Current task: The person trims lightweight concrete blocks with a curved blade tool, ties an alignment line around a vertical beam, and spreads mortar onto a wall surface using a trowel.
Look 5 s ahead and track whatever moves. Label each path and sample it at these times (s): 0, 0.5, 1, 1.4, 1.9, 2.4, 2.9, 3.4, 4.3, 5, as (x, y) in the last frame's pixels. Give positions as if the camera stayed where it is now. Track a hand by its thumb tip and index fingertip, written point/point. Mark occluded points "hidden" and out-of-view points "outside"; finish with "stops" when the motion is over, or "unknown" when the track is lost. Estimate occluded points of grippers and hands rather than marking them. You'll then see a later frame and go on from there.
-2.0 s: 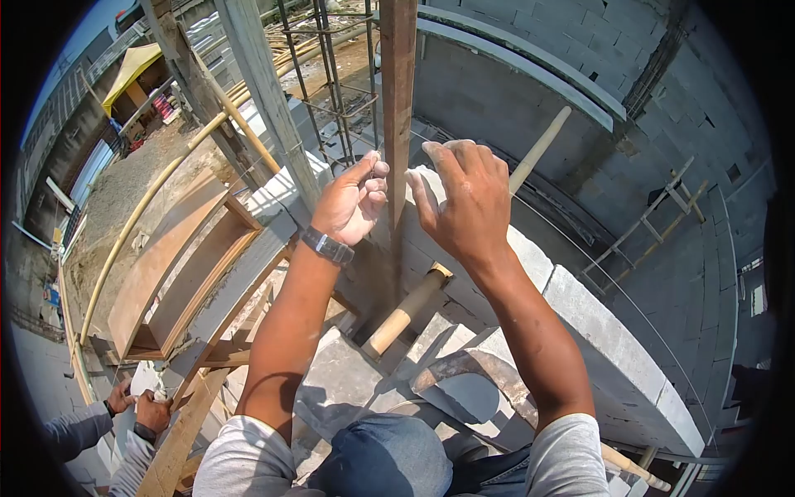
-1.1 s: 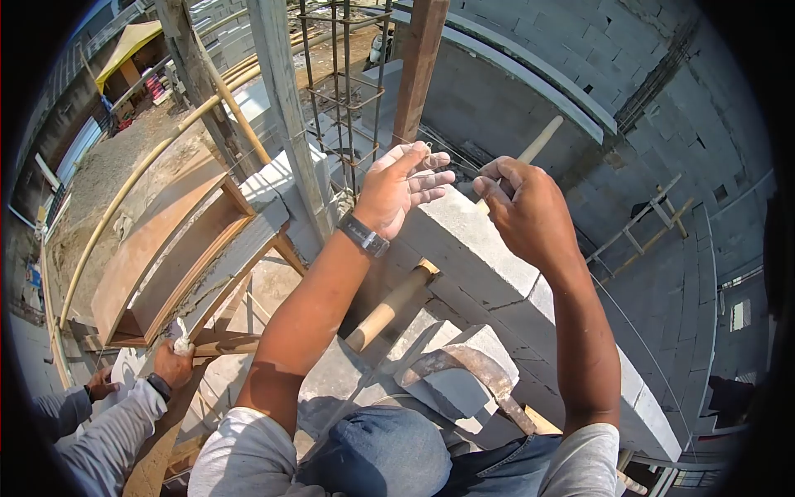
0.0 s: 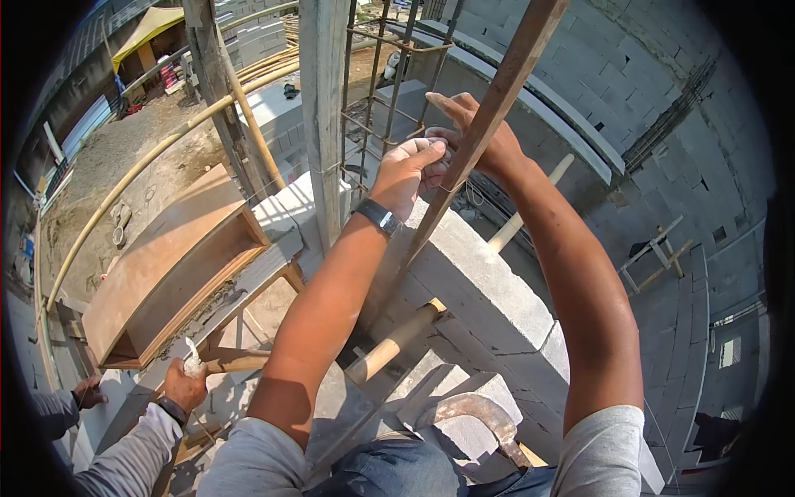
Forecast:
thin white alignment string: (450, 155) (425, 135) (406, 133) (400, 111) (394, 109) (397, 111) (399, 117) (410, 113) (414, 117) (453, 184)
left hand: (439, 143)/(441, 147) (435, 139)/(445, 142) (387, 129)/(380, 122) (388, 97)/(402, 103) (387, 102)/(402, 103) (378, 96)/(369, 96) (388, 118)/(382, 108) (388, 113)/(390, 113) (398, 99)/(399, 102) (401, 150)/(382, 137)
right hand: (437, 135)/(440, 111) (419, 120)/(419, 120) (415, 110)/(413, 104) (406, 100)/(405, 96) (405, 101)/(399, 97) (406, 101)/(401, 100) (402, 101)/(398, 101) (414, 109)/(404, 99) (415, 98)/(450, 116) (609, 283)/(618, 275)

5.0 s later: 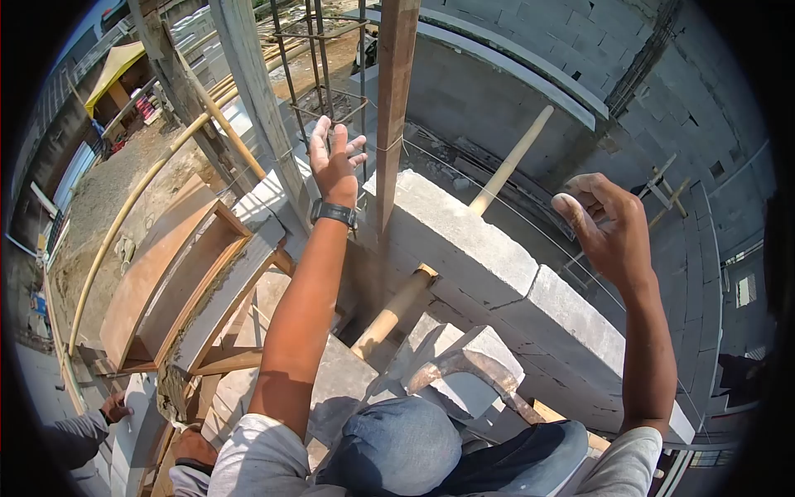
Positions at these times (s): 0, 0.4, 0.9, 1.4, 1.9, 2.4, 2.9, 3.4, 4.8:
rusty curved sickle blade: (482, 364) (482, 364) (476, 367) (534, 359) (502, 483) (490, 478) stops
notched white concrete block: (457, 367) (457, 367) (457, 367) (457, 367) (457, 367) (457, 367) (464, 378) (472, 382) hidden
left hand: (339, 125)/(327, 118) (401, 245)/(382, 231) (463, 331)/(462, 330) (495, 321)/(493, 323) (513, 329)/(493, 340) (500, 349)/(488, 349) (510, 350)/(493, 352) (519, 347)/(490, 350) (481, 368)/(494, 358)
right hand: (555, 205)/(569, 196) (548, 394)/(557, 378) (519, 429)/(527, 411) (551, 422)/(552, 417) outside (501, 462)/(505, 466) (507, 395)/(502, 395) (501, 399)/(497, 396) outside

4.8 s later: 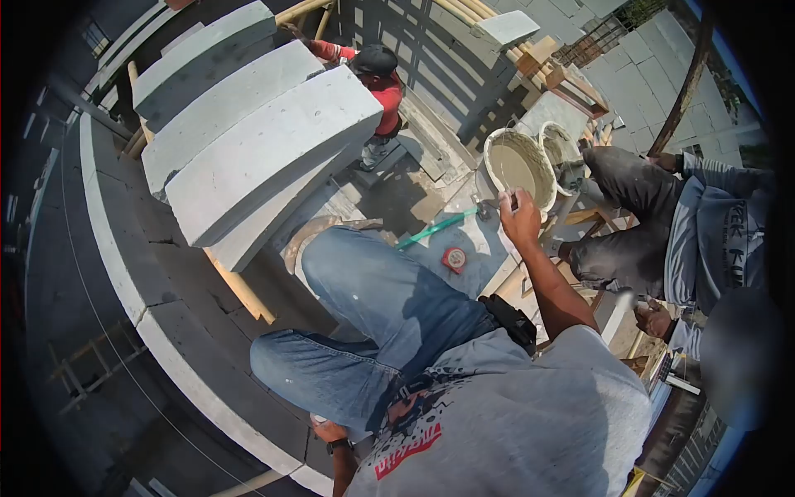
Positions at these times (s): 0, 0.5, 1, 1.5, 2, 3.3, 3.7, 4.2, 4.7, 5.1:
white mortar bucket: (515, 171) (515, 171) (516, 169) (512, 173) (503, 172) (191, 152) (202, 150) stops
mortar trowel with pale handle: hidden hidden hidden hidden hidden (195, 149) (195, 149) (204, 144) (218, 132) (213, 122)
left hand: (331, 408)/(314, 405) (324, 411)/(316, 408) (322, 417)/(319, 412) (328, 404)/(317, 415) (320, 401)/(308, 407) (332, 408)/(314, 419) (332, 406)/(313, 416) (349, 444)/(332, 441) (364, 401)/(334, 422) (367, 384)/(336, 417)
right hand: (500, 197)/(509, 191) (522, 207)/(523, 202) (505, 181)/(508, 180) (455, 240)/(453, 249) (574, 88)/(553, 102) (160, 146)/(171, 151) (193, 164)/(186, 141) (225, 108)/(225, 93) (237, 106)/(253, 93) (266, 78)/(284, 78)

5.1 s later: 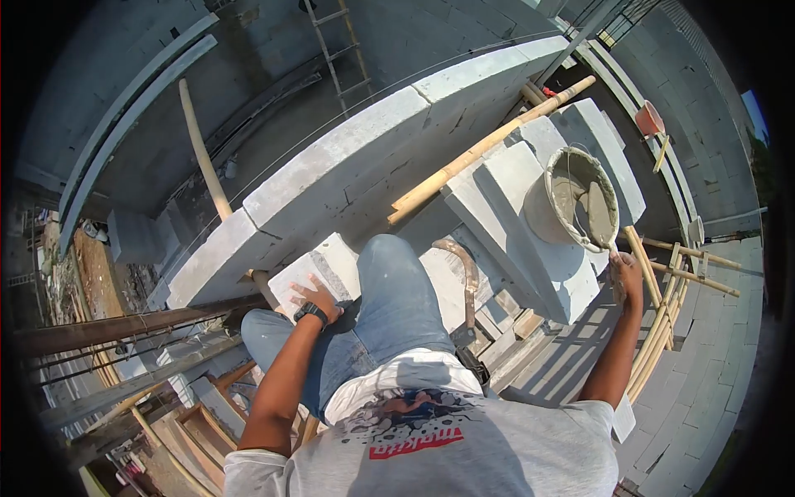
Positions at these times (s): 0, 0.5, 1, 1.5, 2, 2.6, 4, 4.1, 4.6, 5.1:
mortar trowel with pale handle: (600, 221) (612, 207) (337, 222) (175, 306) (161, 312) (174, 290) (172, 299) (175, 298) (169, 302) (178, 290)
left hand: (345, 313)/(307, 275) (339, 311)/(306, 279) (340, 306)/(282, 284) stops
right hand: (613, 250)/(610, 262) (621, 233)/(614, 236) (448, 199)/(446, 199) (222, 275)/(213, 264) (196, 285)/(184, 282) (228, 256)/(211, 254) (202, 278)/(212, 274) (204, 276)/(215, 270) (196, 285)/(206, 278) (212, 269)/(221, 263)

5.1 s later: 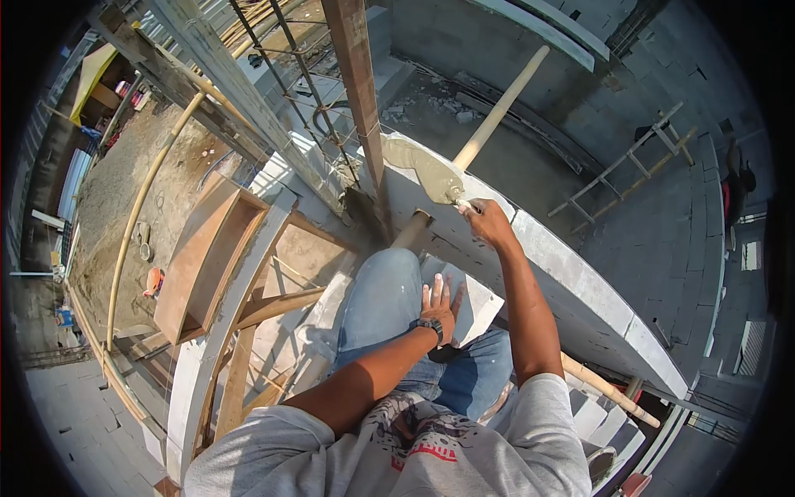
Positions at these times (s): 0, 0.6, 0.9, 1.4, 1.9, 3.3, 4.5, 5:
mortar trowel with pale handle: (442, 184) (440, 183) (438, 189) (424, 165) (436, 180) (467, 215) (574, 477) outside
left hand: (454, 344)/(458, 284) (455, 346)/(459, 283) (454, 327)/(460, 282) (454, 346)/(460, 284) (455, 345)/(458, 284) (455, 345)/(460, 284) (451, 340)/(463, 280) (459, 342)/(462, 281)
right hand: (462, 209)/(467, 214) (460, 208)/(461, 217) (459, 216)/(463, 222) (449, 184)/(451, 195) (459, 204)/(464, 211) (480, 248)/(485, 254) (572, 486)/(571, 488) outside

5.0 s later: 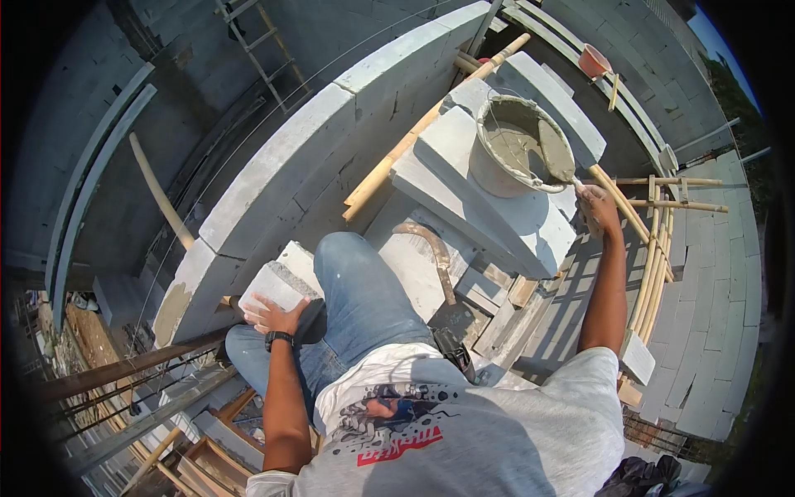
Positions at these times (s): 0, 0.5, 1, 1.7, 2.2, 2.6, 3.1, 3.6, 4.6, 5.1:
mortar trowel with pale handle: (558, 157) (445, 97) (204, 237) (175, 286) (181, 281) (173, 323) (181, 294) (205, 250) (221, 211) (516, 89)
right hand: (580, 188)/(578, 195) (509, 124)/(496, 122) (243, 231)/(237, 222) (207, 270)/(191, 268) (201, 280)/(210, 276) (189, 325)/(199, 323) (201, 299)/(209, 291) (231, 255)/(236, 245) (262, 221)/(254, 205) (546, 149)/(552, 138)

